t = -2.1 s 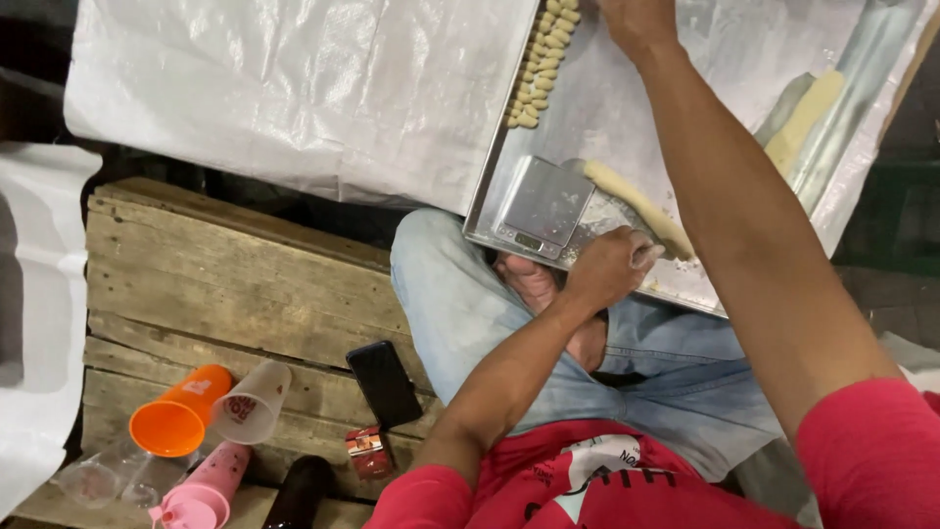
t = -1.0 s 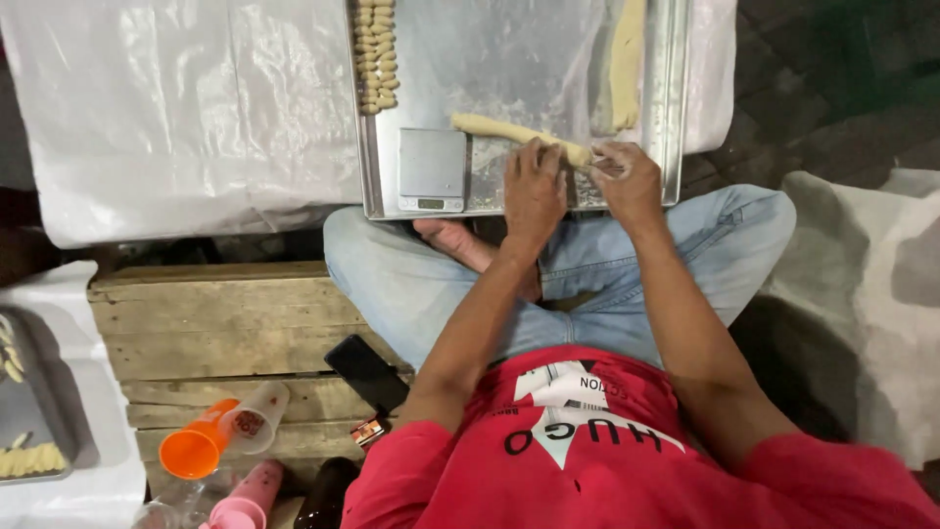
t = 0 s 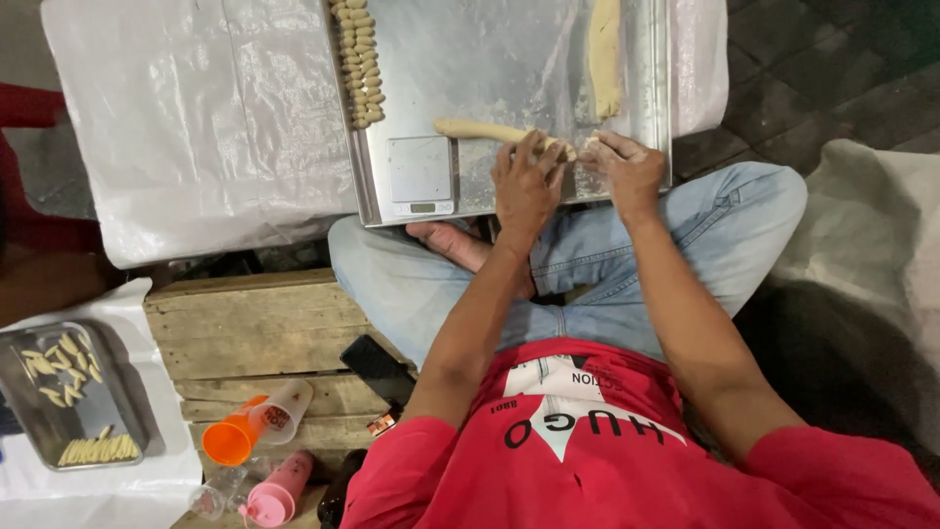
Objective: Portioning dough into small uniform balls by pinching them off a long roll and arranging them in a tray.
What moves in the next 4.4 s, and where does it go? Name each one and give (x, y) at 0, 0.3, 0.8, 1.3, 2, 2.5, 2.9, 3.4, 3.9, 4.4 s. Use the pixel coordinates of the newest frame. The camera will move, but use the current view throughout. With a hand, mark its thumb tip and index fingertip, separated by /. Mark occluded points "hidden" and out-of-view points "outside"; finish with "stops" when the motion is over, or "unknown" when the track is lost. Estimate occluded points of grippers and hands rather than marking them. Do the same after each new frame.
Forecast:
small dough piece: (590, 150) (576, 150) (575, 154) (422, 163) (411, 160) (417, 159) (417, 159) (421, 161) (530, 167) (533, 165)
left hand: (559, 166)/(557, 148) (574, 160)/(569, 142) (579, 156)/(573, 147) (426, 159)/(418, 154) (416, 168)/(402, 157) (536, 181)/(529, 169) (524, 176)/(519, 172) (426, 158)/(412, 156) (528, 174)/(524, 167) (529, 172)/(527, 162)
right hand: (588, 146)/(593, 135) (584, 149)/(591, 137) (573, 151)/(574, 147) (564, 162)/(570, 145) (566, 166)/(565, 161) (529, 172)/(532, 167) (524, 175)/(524, 175) (528, 172)/(534, 165) (529, 172)/(527, 165) (537, 169)/(539, 163)

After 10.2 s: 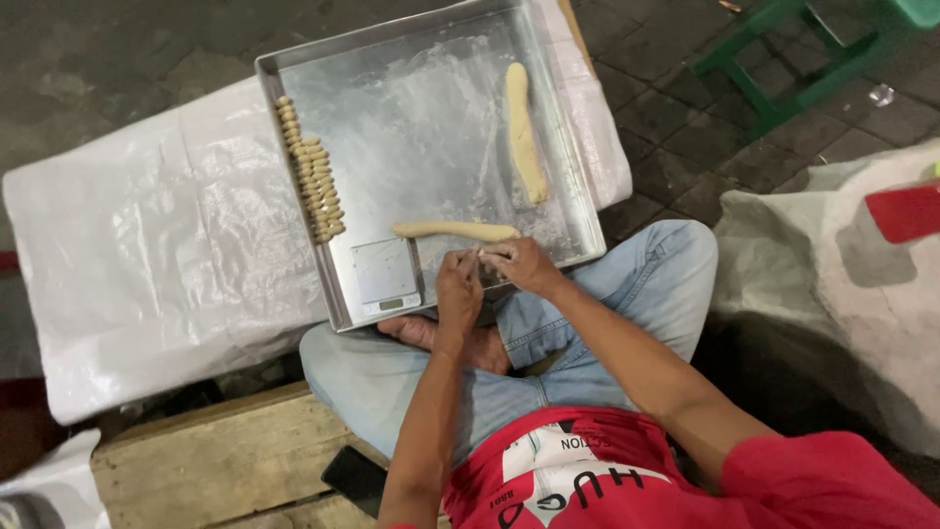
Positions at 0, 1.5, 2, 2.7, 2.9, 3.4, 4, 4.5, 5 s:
small dough piece: (480, 253) (479, 252) (481, 250) (483, 250) (500, 241) (517, 236) (529, 219) (552, 208) hidden
left hand: (473, 256)/(477, 251) (474, 254)/(473, 249) (481, 259)/(470, 248) (480, 259)/(467, 239) (466, 259)/(454, 235) (467, 260)/(460, 242) (479, 262)/(472, 252) (512, 281)/(508, 280) (499, 254)/(489, 249)
right hand: (488, 255)/(480, 248) (485, 258)/(485, 248) (485, 252)/(485, 249) (493, 244)/(493, 247) (500, 232)/(494, 229) (515, 221)/(514, 218) (532, 215)/(530, 201) (569, 204)/(561, 193) (878, 292)/(886, 299)

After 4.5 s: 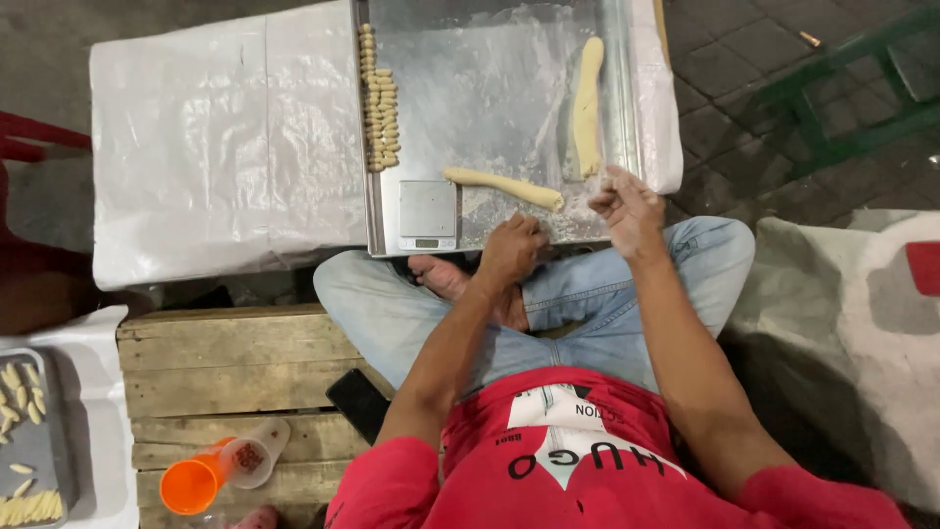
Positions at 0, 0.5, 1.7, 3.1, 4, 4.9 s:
small dough piece: (602, 179) hidden hidden (514, 107) (525, 113) (538, 105)
left hand: (547, 244)/(542, 244) (541, 215)/(531, 210) (502, 164)/(501, 154) (507, 96)/(506, 82) (526, 118)/(526, 100) (511, 98)/(516, 83)
right hand: (620, 177)/(615, 167) (914, 298)/(920, 307) (793, 32)/(783, 5) (519, 117)/(519, 111) (532, 112)/(529, 109) (535, 107)/(531, 107)

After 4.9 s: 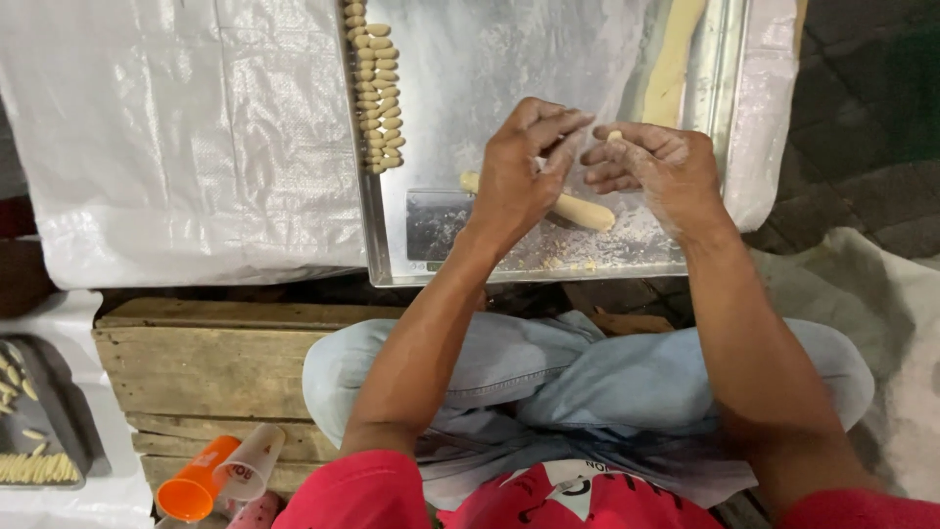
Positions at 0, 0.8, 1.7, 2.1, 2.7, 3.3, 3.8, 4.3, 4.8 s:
long dough roll: (549, 201) (549, 201) (549, 201) (549, 201) (549, 201) (549, 201) (549, 201) (549, 201) (536, 186)
small dough piece: (614, 137) (631, 135) (589, 152) (543, 129) hidden hidden hidden hidden hidden
left hand: (576, 136)/(589, 116) (577, 132)/(594, 112) (591, 154)/(588, 136) (529, 119)/(541, 114) (364, 3)/(362, 13) outside outside (647, 263)/(646, 181) (579, 218)/(588, 195)
right hand: (610, 144)/(602, 133) (613, 142)/(627, 124) (591, 162)/(601, 134) (590, 168)/(602, 130) (596, 153)/(601, 140) (603, 163)/(603, 151) (619, 220)/(625, 201) (636, 215)/(640, 193) (608, 215)/(615, 207)

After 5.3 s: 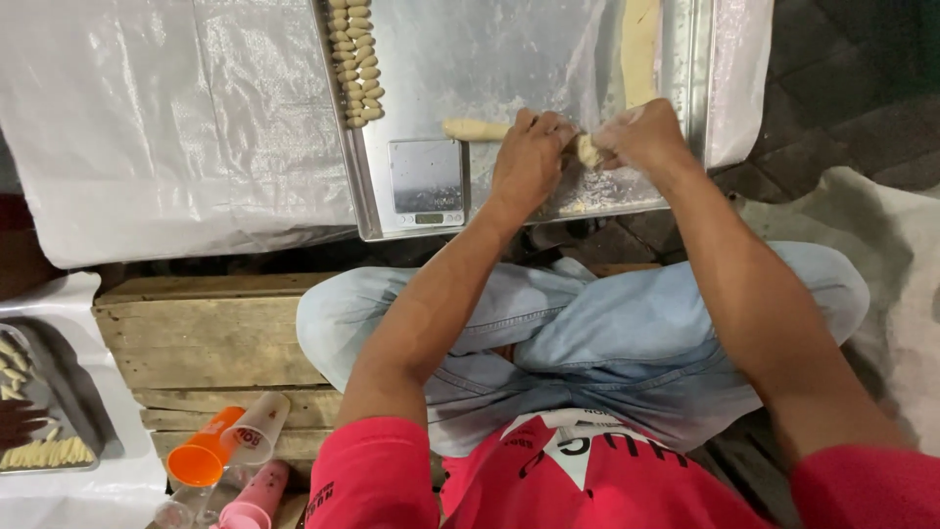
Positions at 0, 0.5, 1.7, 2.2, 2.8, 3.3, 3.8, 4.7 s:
small dough piece: (590, 150) (563, 124) (555, 109) (553, 106) (564, 107) (557, 109) (599, 74) (603, 81)
left hand: (552, 153)/(572, 134) (568, 134)/(567, 119) (553, 111)/(547, 106) (546, 111)/(544, 114) (556, 104)/(557, 111) (547, 112)/(547, 125) (531, 77)/(544, 100) (535, 81)/(547, 93)
right hand: (596, 144)/(600, 137) (569, 119)/(572, 117) (568, 114)/(569, 99) (565, 116)/(567, 93) (567, 117)/(573, 95) (552, 124)/(563, 90) (594, 80)/(589, 57) (610, 62)/(596, 69)

